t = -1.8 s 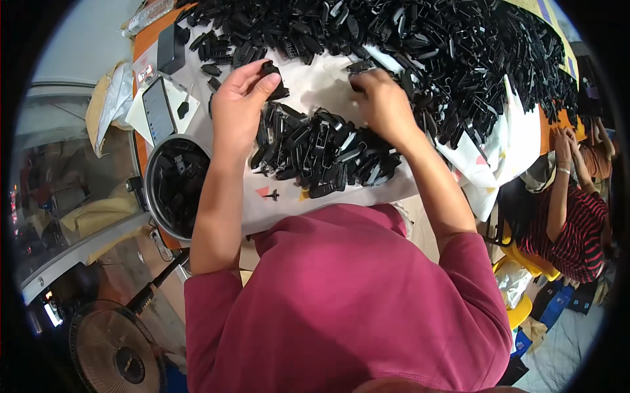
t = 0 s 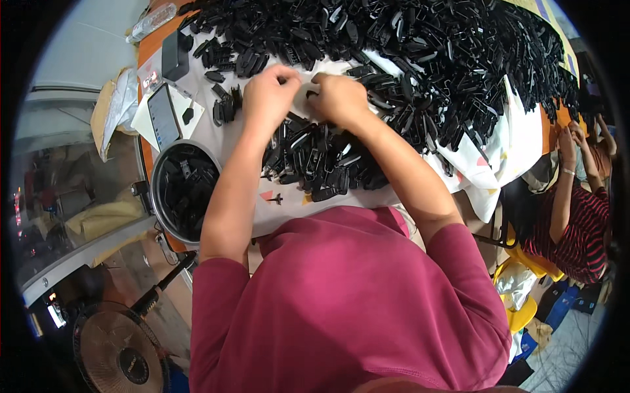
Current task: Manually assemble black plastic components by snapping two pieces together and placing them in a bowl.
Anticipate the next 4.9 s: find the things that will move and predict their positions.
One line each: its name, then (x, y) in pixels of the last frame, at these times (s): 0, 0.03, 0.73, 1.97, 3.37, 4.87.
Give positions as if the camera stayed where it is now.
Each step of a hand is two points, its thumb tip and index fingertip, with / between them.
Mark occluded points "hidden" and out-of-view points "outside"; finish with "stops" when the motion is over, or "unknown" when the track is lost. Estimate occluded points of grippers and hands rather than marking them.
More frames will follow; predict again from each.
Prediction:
black plastic clip cover: (282, 80) (289, 83) (343, 86) (330, 93) (307, 92) hidden
black plastic clip base: (311, 94) (317, 85) (366, 86) (342, 98) (307, 92) hidden
black plastic clip cover: hidden hidden (319, 89) hidden (347, 84) hidden
left hand: (296, 79)/(291, 77) (305, 84)/(299, 83) (358, 96)/(343, 86) (312, 83)/(320, 75) (345, 95)/(345, 67) (192, 164)/(182, 157)
right hand: (319, 95)/(323, 80) (325, 88)/(328, 72) (365, 95)/(362, 73) (338, 111)/(345, 101) (371, 93)/(371, 59) (373, 102)/(374, 84)

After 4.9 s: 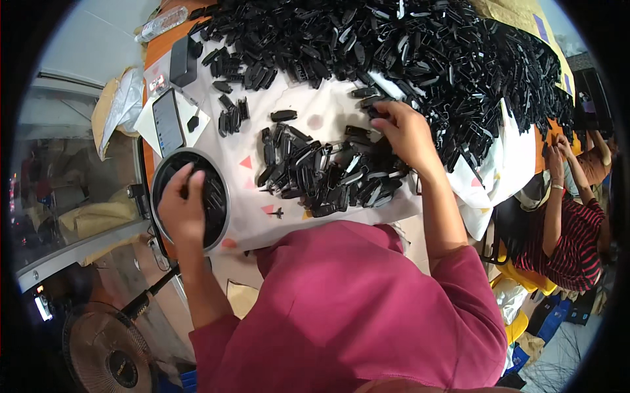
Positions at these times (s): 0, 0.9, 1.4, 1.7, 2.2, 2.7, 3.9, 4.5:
black plastic clip cover: hidden (330, 112) (341, 121) (350, 122) (348, 127) hidden (297, 111) (296, 106)
black plastic clip base: (376, 113) (366, 110) (365, 117) (371, 122) (358, 129) hidden hidden hidden
left hand: (197, 175)/(187, 167) (327, 109)/(335, 103) (346, 137)/(345, 110) (351, 139)/(358, 106) (355, 141)/(357, 107) (287, 86)/(285, 82) (327, 111)/(320, 94) (322, 106)/(318, 94)
right hand: (376, 124)/(378, 107) (362, 119)/(365, 105) (386, 108)/(375, 110) (392, 110)/(380, 114) (369, 116)/(357, 119) (336, 130)/(339, 117) (361, 96)/(350, 82) (395, 87)/(386, 80)

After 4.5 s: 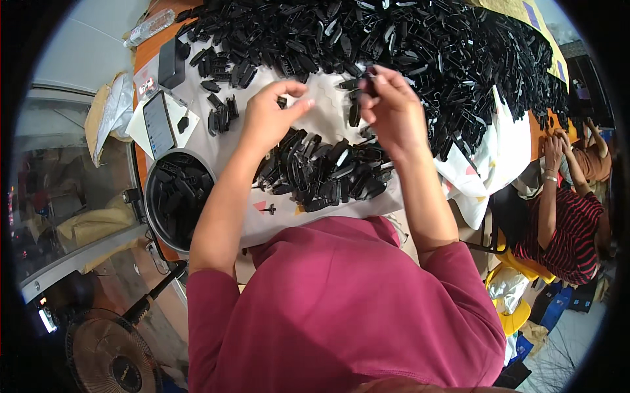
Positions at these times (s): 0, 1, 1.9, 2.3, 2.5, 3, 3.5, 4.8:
black plastic clip cover: (282, 101) (308, 121) hidden hidden hidden hidden hidden hidden
black plastic clip base: (369, 83) (368, 118) (351, 126) hidden hidden hidden hidden hidden
black plastic clip cover: hidden hidden hidden hidden (349, 87) (306, 95) (301, 103) (315, 110)
left hand: (307, 99)/(303, 88) (350, 125)/(341, 103) (330, 115)/(341, 110) (347, 78)/(340, 76) (344, 91)/(335, 87) (307, 91)/(308, 83) (303, 101)/(300, 91) (310, 112)/(315, 98)
right hand: (379, 76)/(371, 69) (376, 107)/(368, 111) (343, 129)/(345, 117) (410, 98)/(413, 89) (387, 111)/(388, 101) (360, 116)/(360, 104) (359, 128)/(356, 122) (319, 128)/(323, 107)

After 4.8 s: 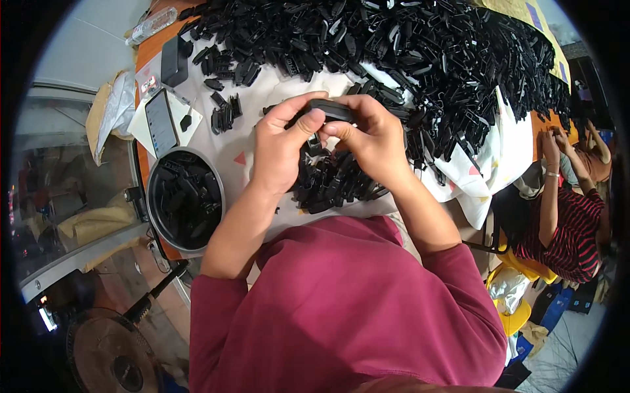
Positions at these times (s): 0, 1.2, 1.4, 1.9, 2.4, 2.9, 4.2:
black plastic clip cover: hidden (306, 96) (304, 104) (306, 114) (322, 108) hidden hidden
left hand: (319, 110)/(324, 96) (315, 114)/(306, 86) (309, 112)/(298, 84) (320, 126)/(314, 101) (300, 104)/(314, 92) (179, 104)/(169, 111) (260, 114)/(247, 99)
right hand: (327, 126)/(331, 105) (328, 123)/(324, 103) (338, 123)/(333, 95) (350, 131)/(334, 114) (325, 125)/(329, 115) (315, 136)/(305, 120) (349, 103)/(349, 93)

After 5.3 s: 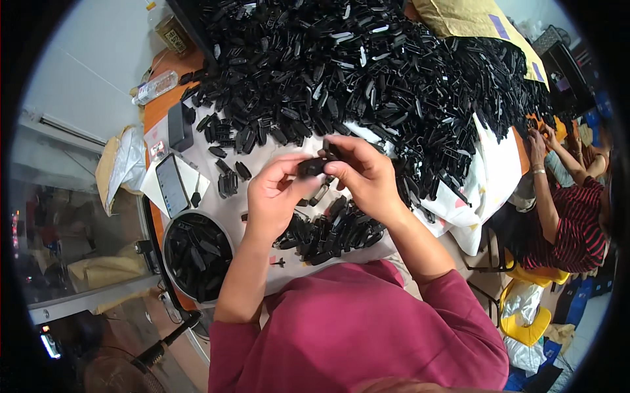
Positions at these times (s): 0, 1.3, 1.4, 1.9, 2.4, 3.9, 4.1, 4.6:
black plastic clip cover: (312, 167) (327, 176) (326, 174) (327, 170) hidden hidden hidden hidden
black plastic clip base: (335, 151) (342, 178) (338, 175) (336, 174) hidden hidden hidden hidden
black plastic clip cover: hidden hidden hidden hidden (292, 148) (330, 163) (336, 170) (332, 179)
black plastic clip base: hidden hidden hidden hidden hidden (356, 164) (352, 171) (342, 181)
left hand: (315, 179)/(311, 159) (327, 185)/(321, 169) (327, 183)/(322, 169) (333, 180)/(328, 158) (301, 148)/(300, 143) (332, 176)/(324, 152) (332, 181)/(328, 155) (320, 176)/(326, 163)
right hand: (330, 166)/(327, 140) (346, 185)/(338, 163) (344, 185)/(337, 162) (342, 187)/(344, 161) (326, 199)/(323, 193) (356, 175)/(355, 154) (360, 177)/(355, 159) (338, 191)/(339, 179)

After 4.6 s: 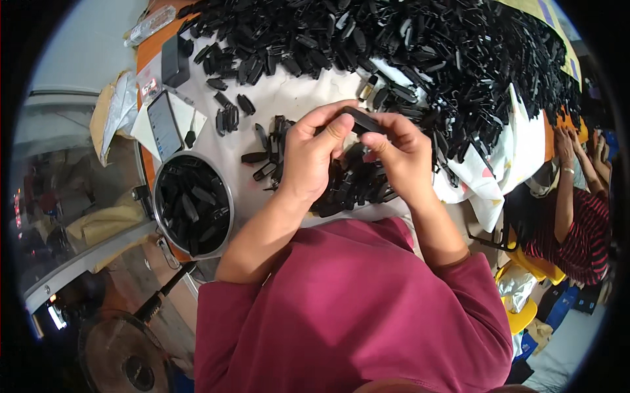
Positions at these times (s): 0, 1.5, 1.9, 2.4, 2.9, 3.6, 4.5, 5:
black plastic clip cover: (356, 119) (308, 143) (300, 118) (319, 167) hidden hidden hidden hidden
black plastic clip cover: hidden (330, 95) (340, 99) (338, 119) (192, 192) hidden hidden hidden
black plastic clip base: hidden (367, 101) (369, 100) (353, 123) (192, 192) hidden hidden hidden
black plastic clip cover: hidden hidden hidden hidden hidden (300, 95) (321, 121) hidden
black plastic clip base: hidden hidden hidden hidden hidden (339, 93) (337, 124) hidden
left hand: (343, 114)/(350, 99) (327, 94)/(326, 70) (341, 118)/(335, 88) (329, 120)/(335, 101) (198, 188)/(185, 178) (296, 93)/(293, 81) (314, 121)/(314, 103) (182, 198)/(178, 192)
right hand: (362, 135)/(364, 120) (379, 109)/(371, 82) (372, 113)/(372, 82) (350, 134)/(352, 112) (374, 92)/(371, 83) (338, 110)/(336, 78) (338, 132)/(338, 108) (295, 139)/(300, 125)

